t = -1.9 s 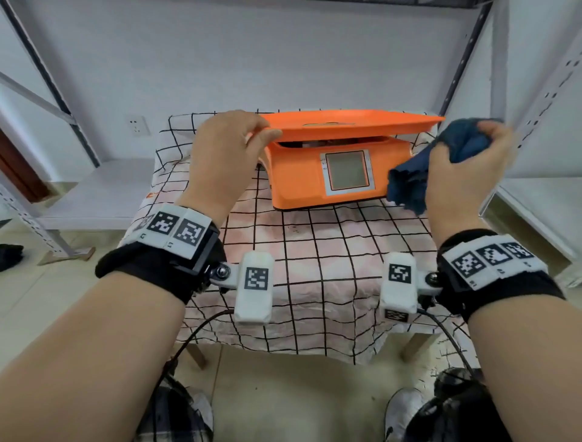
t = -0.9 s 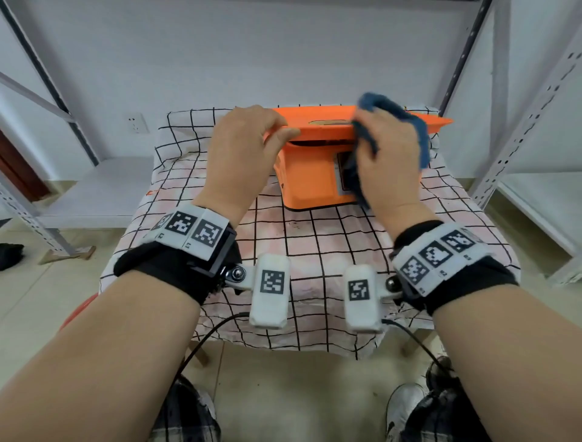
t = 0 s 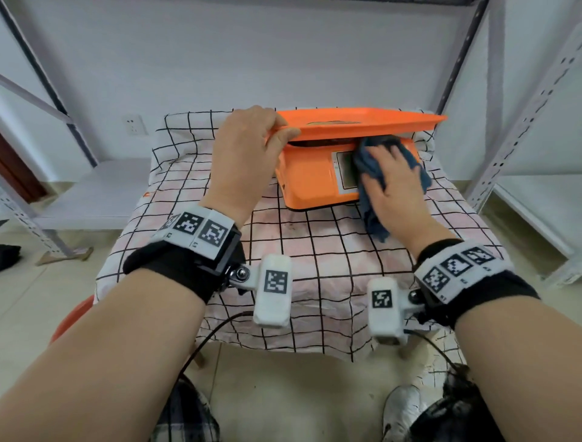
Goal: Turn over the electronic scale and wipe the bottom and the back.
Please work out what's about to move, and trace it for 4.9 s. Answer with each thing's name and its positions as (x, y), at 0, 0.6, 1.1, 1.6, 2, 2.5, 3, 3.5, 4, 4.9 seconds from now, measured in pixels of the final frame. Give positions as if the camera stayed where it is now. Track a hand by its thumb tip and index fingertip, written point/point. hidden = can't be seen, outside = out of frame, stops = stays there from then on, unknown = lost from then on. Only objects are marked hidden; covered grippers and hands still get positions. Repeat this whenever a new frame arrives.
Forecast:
orange electronic scale: (344, 155) (343, 152) (347, 154) (354, 154) (350, 156) (350, 153) (346, 153) (326, 154) (324, 154) (334, 150)
dark blue cloth: (382, 173) (371, 173) (330, 170) (369, 166) (388, 175) (327, 223) (344, 180) (278, 200) (258, 230) (279, 217)
left hand: (296, 123)/(286, 133) (288, 121)/(278, 127) (300, 130)/(289, 137) (310, 125)/(298, 131) (309, 127)/(297, 135) (309, 131)/(295, 137) (305, 132)/(292, 139) (268, 138)/(259, 142) (268, 136)/(259, 140) (282, 130)/(272, 138)
right hand: (366, 175)/(363, 152) (355, 183)/(348, 154) (302, 196)/(282, 170) (347, 174)/(347, 144) (384, 177)/(376, 158) (332, 198)/(312, 192) (333, 189)/(332, 168) (300, 202)/(281, 192) (281, 233)/(256, 228) (301, 206)/(290, 198)

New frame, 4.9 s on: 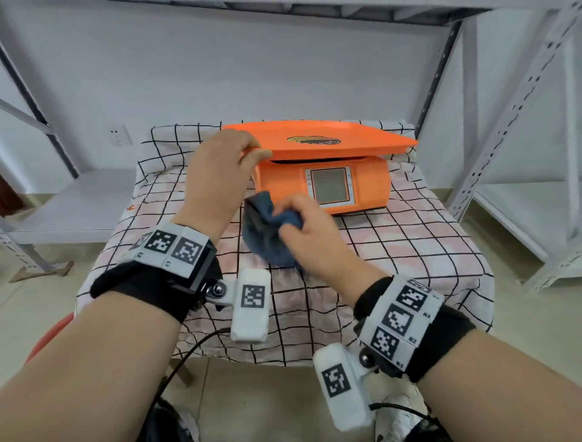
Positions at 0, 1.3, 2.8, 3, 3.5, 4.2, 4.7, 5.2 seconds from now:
orange electronic scale: (320, 164) (317, 169) (322, 180) (323, 182) (319, 184) (319, 181) (318, 176) (289, 162)
dark blue cloth: (266, 231) (286, 223) (315, 293) (323, 287) (304, 288) (316, 251) (292, 236) (324, 212)
left hand: (268, 144)/(258, 152) (267, 154)/(256, 158) (277, 175)/(265, 175) (271, 190)/(260, 192) (263, 202)/(237, 185) (238, 169)/(236, 179) (216, 169)/(221, 169) (206, 158)/(194, 146)
right hand: (288, 219)/(277, 212) (301, 218)/(278, 211) (305, 250)/(297, 243) (327, 233)/(328, 220) (287, 245)/(286, 247) (334, 191)/(328, 199) (296, 177)/(304, 185) (315, 159)/(314, 151)

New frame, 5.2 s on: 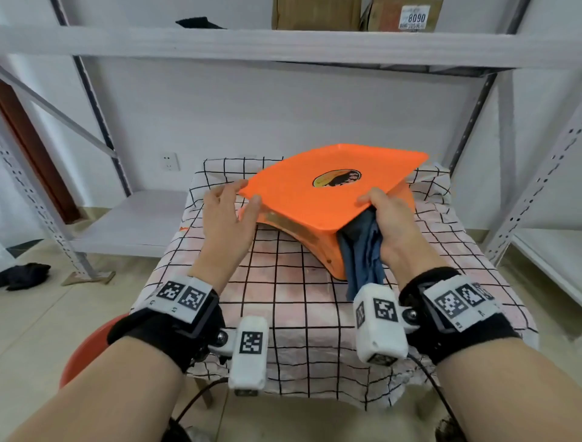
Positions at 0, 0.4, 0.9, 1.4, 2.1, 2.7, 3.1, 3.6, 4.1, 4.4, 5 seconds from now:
orange electronic scale: (333, 202) (322, 221) (323, 225) (327, 247) (327, 247) (320, 222) (320, 226) (322, 206) (335, 198) (342, 215) (346, 180)
dark blue cloth: (362, 250) (390, 263) (389, 216) (389, 239) (331, 232) (365, 221) (369, 295) (393, 215) (412, 191) (416, 209) (442, 200)
left hand: (260, 195)/(249, 182) (277, 215)/(268, 200) (309, 217)/(297, 199) (358, 194)/(359, 193) (345, 156)/(357, 166) (290, 239)/(262, 206) (283, 212)/(260, 219) (273, 159)/(278, 156) (295, 138)/(295, 145) (344, 146)/(318, 181) (318, 127)/(322, 119)
right hand: (356, 200)/(356, 193) (371, 207)/(367, 218) (374, 154)/(380, 163) (377, 153)/(368, 166) (319, 228)/(355, 170) (362, 217)/(366, 215) (349, 259)/(375, 259) (402, 188)/(401, 177) (411, 165)/(422, 156) (421, 186)/(423, 176) (455, 172)/(469, 167)

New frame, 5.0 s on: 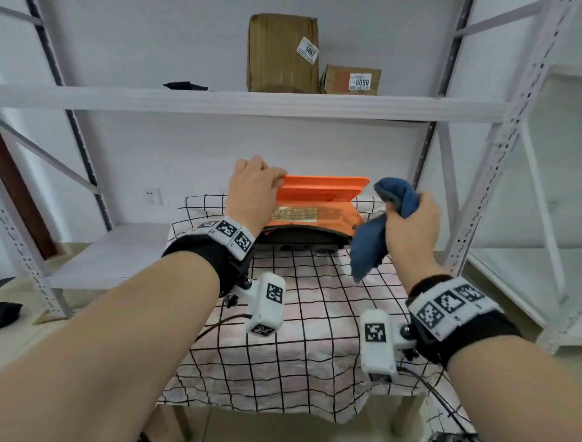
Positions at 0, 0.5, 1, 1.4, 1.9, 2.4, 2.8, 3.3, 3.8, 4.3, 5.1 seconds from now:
orange electronic scale: (305, 214) (302, 201) (294, 204) stops
dark blue cloth: (380, 228) (352, 253) (350, 254) (354, 218) (347, 204) (352, 214) (332, 208) (336, 203) (343, 205) (346, 212) (342, 205)
left hand: (280, 173)/(283, 167) (277, 184)/(257, 161) (249, 211)/(229, 195) (248, 209)/(230, 196) (249, 202)/(231, 190) (250, 209)/(233, 199) stops
right hand: (388, 206)/(397, 202) (353, 218)/(361, 220) (360, 220)/(364, 226) (316, 208)/(348, 195) (335, 204)/(344, 184) (336, 207)/(346, 185) (314, 202)/(316, 180) (296, 197)/(310, 177) (331, 196)/(340, 178) (341, 197)/(343, 187) (326, 201)/(328, 185)

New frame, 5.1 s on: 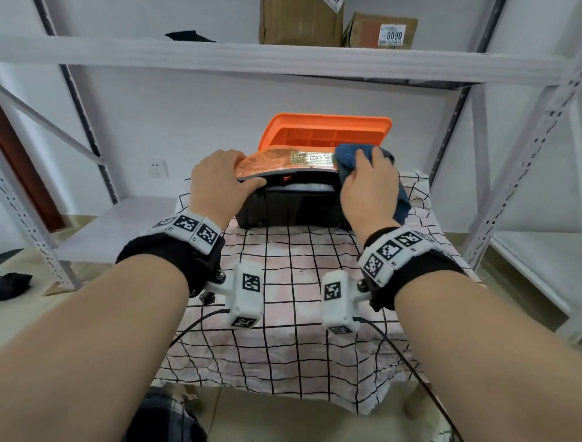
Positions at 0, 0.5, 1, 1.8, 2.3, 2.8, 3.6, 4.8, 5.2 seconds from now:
dark blue cloth: (371, 177) (357, 174) (354, 176) (339, 175) (362, 179) (366, 201) (397, 175) (340, 183) (303, 180)
left hand: (264, 178)/(245, 164) (245, 169)/(235, 157) (250, 178)/(236, 165) (251, 186)/(231, 171) (252, 188)/(233, 175) (251, 194)/(232, 181) (250, 192)/(231, 180) (251, 201)/(233, 186) (250, 201)/(232, 184)
right hand: (353, 172)/(355, 154) (344, 164)/(345, 149) (313, 168)/(322, 155) (311, 181)/(304, 156) (328, 178)/(320, 163) (367, 184)/(360, 169) (410, 164)/(399, 138) (328, 186)/(321, 176) (295, 191)/(283, 169)

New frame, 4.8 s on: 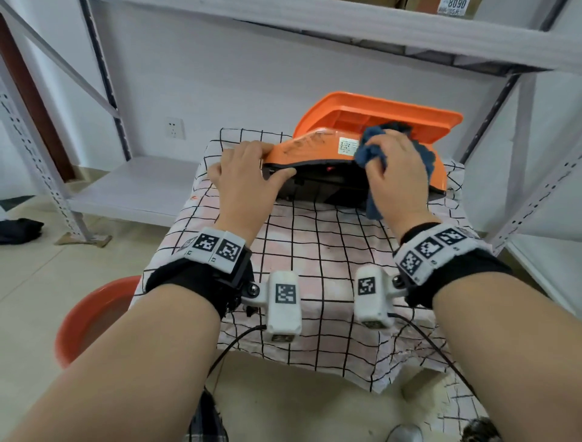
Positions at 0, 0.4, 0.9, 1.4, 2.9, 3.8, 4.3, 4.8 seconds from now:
dark blue cloth: (388, 159) (348, 152) (337, 152) (332, 151) (327, 168) (292, 157) (296, 149) (336, 151)
left hand: (291, 168)/(272, 150) (290, 168)/(272, 148) (288, 170)/(273, 152) (280, 169)/(272, 148) (279, 169)/(251, 146) (239, 160)/(233, 182) (267, 171)/(265, 158) (271, 156)/(268, 152)
right hand: (375, 161)/(367, 150) (339, 163)/(328, 138) (320, 163)/(310, 139) (308, 161)/(301, 141) (319, 166)/(301, 147) (280, 129)/(273, 110) (269, 165)/(263, 153) (311, 144)/(310, 137)

